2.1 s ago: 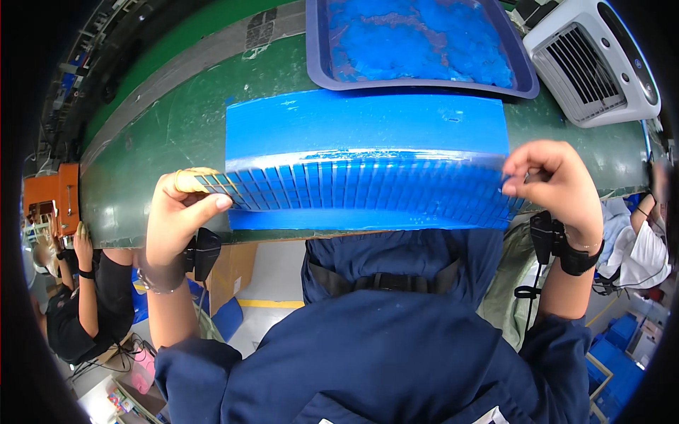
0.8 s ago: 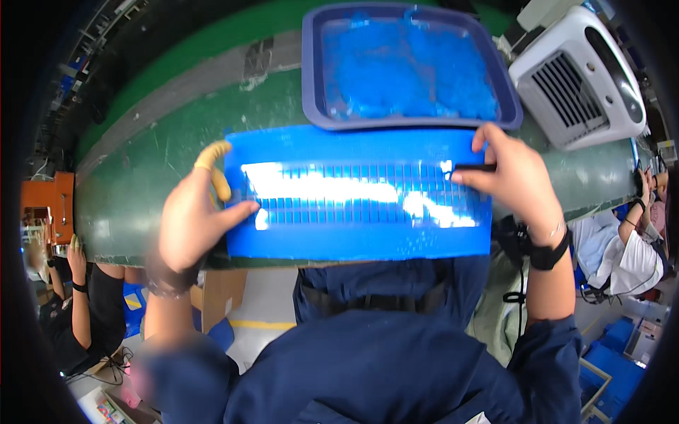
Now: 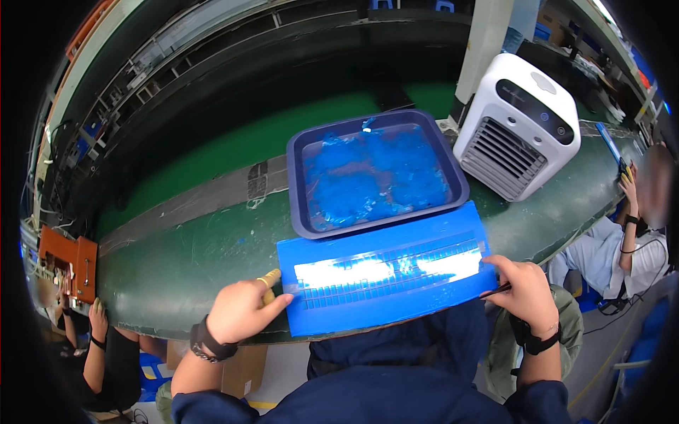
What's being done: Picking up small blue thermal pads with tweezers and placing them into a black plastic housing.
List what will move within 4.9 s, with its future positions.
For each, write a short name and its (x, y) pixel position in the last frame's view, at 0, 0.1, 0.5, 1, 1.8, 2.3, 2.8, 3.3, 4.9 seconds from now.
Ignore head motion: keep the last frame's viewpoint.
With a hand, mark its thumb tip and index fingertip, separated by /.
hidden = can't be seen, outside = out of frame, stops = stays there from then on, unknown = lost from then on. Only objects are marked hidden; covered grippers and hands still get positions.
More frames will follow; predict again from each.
black tweezers: (496, 290) (503, 286) (492, 188) (478, 155) (555, 223) (560, 216) (554, 211) (539, 219) (532, 219)
left hand: (288, 304)/(274, 279) (270, 284)/(256, 262) (247, 200)/(266, 195) (240, 205)/(259, 199) (252, 204)/(268, 197) (267, 185)/(283, 177) (268, 184)/(281, 180) (260, 182)/(281, 175) (392, 362)/(404, 362)
right hand: (490, 298)/(493, 263) (494, 295)/(499, 260) (488, 155)/(463, 188) (483, 135)/(463, 148) (569, 210)/(563, 212) (575, 198)/(563, 203) (573, 194)/(560, 199) (560, 194)/(555, 193) (561, 314)/(560, 315)

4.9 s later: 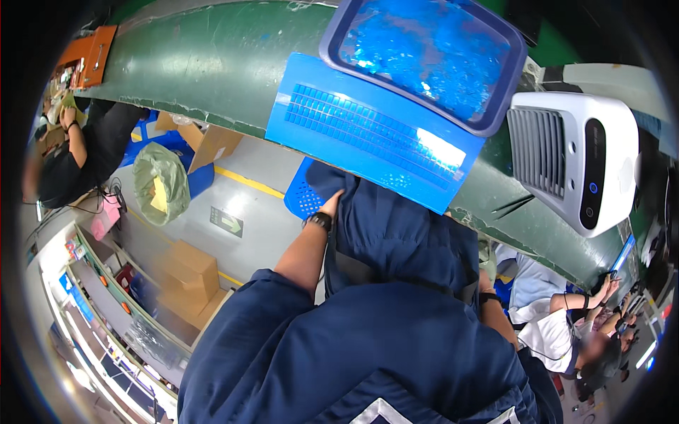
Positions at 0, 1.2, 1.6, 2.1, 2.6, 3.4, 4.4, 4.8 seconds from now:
black tweezers: (515, 205) (515, 205) (515, 205) (515, 205) (515, 205) (416, 180) (352, 148) (308, 133)
black plastic housing: outside outside outside outside outside outside outside (288, 18)
left hand: (327, 193)/(337, 197) (277, 98)/(273, 86) (244, 163)/(246, 150) outside outside outside outside (242, 12)/(269, 11)
right hand: (470, 270)/(469, 269) (447, 179)/(449, 174) (450, 189)/(457, 188) (515, 239)/(510, 236) (516, 237)/(515, 240) (408, 190)/(417, 174) (339, 167)/(354, 150) (303, 161)/(325, 144)

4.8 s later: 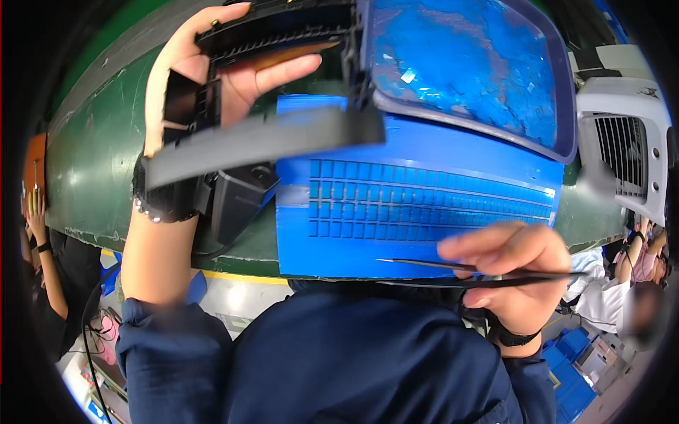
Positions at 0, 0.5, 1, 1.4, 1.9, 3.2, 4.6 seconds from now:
black tweezers: (483, 276) (409, 147) (525, 173) (540, 95) (520, 88) (507, 88) (499, 104)
black plastic housing: (276, 53) (266, 52) (276, 20) (428, 111) (434, 111) (422, 114) (357, 228)
small blue thermal pad: (315, 169) (315, 169) (411, 230) (415, 139) (405, 120) (368, 127) (351, 194)
left hand: (215, 22)/(267, 17) (194, 16)/outside (172, 24)/outside (401, 221)/(383, 33) (395, 231)/(394, 24) (397, 141)/(395, 51) (281, 250)/(394, 137)
right hand: (444, 309)/(478, 268) (395, 141)/(423, 137) (568, 168)/(569, 154) (530, 89)/(550, 75) (508, 86)/(536, 74) (500, 82)/(527, 66) (469, 121)/(514, 79)

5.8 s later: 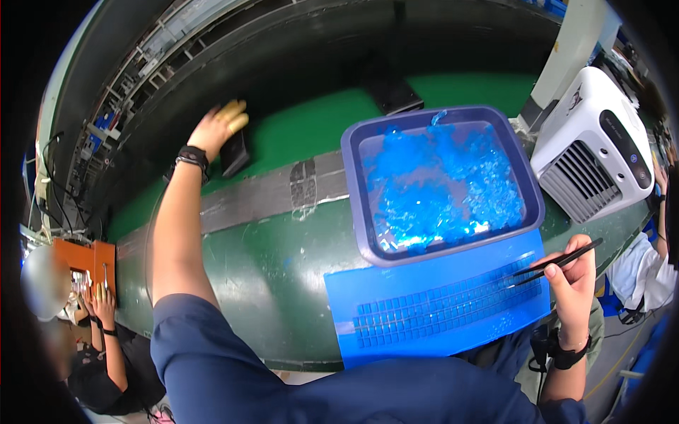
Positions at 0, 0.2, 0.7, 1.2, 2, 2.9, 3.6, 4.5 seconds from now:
black tweezers: (557, 262) (512, 261) (433, 290) (407, 272) (452, 263) (402, 261) (411, 262) (382, 263)
black plastic housing: (234, 152) (190, 104) (280, 244) (292, 254) (320, 265) (387, 267) (373, 268) (360, 330)
small blue thermal pad: hidden hidden (356, 307) (356, 307) (383, 287) (338, 293) (334, 286) (346, 312)
left hand: (225, 132)/(244, 116) (206, 129)/(193, 115) (236, 232)/(300, 219) (246, 239)/(301, 229) (265, 275)/(294, 238) (366, 344)/(341, 245) (342, 290)/(346, 246) (335, 344)/(377, 283)
right hand: (549, 265)/(569, 248) (506, 261)/(526, 244) (416, 298)/(438, 278) (389, 281)/(409, 262) (460, 250)/(469, 235) (397, 248)/(421, 229) (418, 251)/(436, 226) (371, 274)/(385, 245)

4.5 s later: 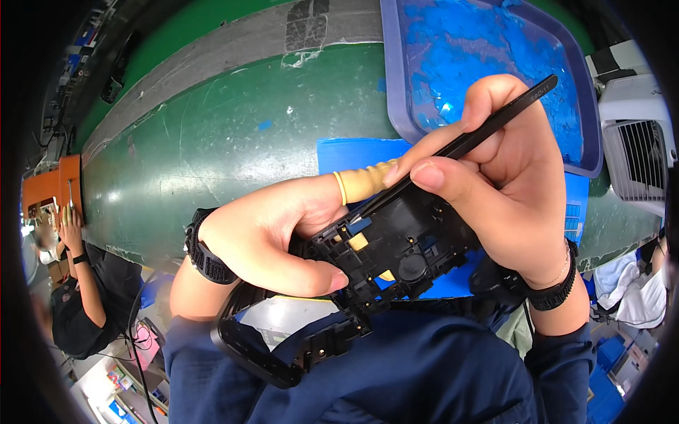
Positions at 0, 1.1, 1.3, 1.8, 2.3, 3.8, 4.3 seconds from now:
black tweezers: (456, 148) (576, 115) (610, 154) (613, 225) (596, 248) (544, 203) (581, 212)
black plastic housing: (371, 254) (417, 263) (220, 26) outside (157, 15) stops
black plastic housing: hidden outside outside outside (201, 247) (356, 155) (434, 177)
small blue thermal pad: hidden hidden hidden hidden hidden (476, 209) (542, 215)
left hand: (339, 286)/(415, 183) (317, 321)/(405, 188) (189, 52)/outside outside (159, 163)/(176, 156) (328, 79)/(354, 59) (479, 239)/(405, 68)
right hand: (429, 165)/(471, 117) (561, 113)/(577, 106) (601, 154)/(621, 143) (607, 226)/(625, 216) (592, 249)/(607, 243) (529, 204)/(556, 190) (597, 200)/(603, 193)

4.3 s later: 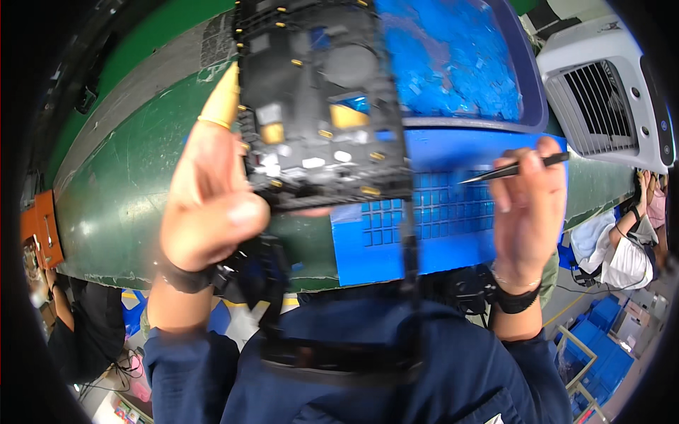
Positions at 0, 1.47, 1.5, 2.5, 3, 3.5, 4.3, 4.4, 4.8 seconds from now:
black tweezers: (516, 170) (436, 145) (436, 145) (456, 142) (414, 167) (505, 142) (543, 68) (543, 67) (544, 76)
black plastic housing: (324, 159) hidden hidden (339, 222) (341, 277) (337, 264) (147, 36) (135, 31) (135, 31)
small blue thermal pad: (456, 178) (328, 192) (328, 192) (326, 228) (326, 240) hidden hidden hidden hidden
right hand: (532, 152)/(542, 144) (437, 129)/(470, 103) (436, 129)/(470, 103) (468, 130)/(497, 81) (382, 179)/(428, 138) (523, 108)/(530, 83) (536, 68)/(552, 60) (537, 67)/(551, 58) (540, 75)/(554, 65)

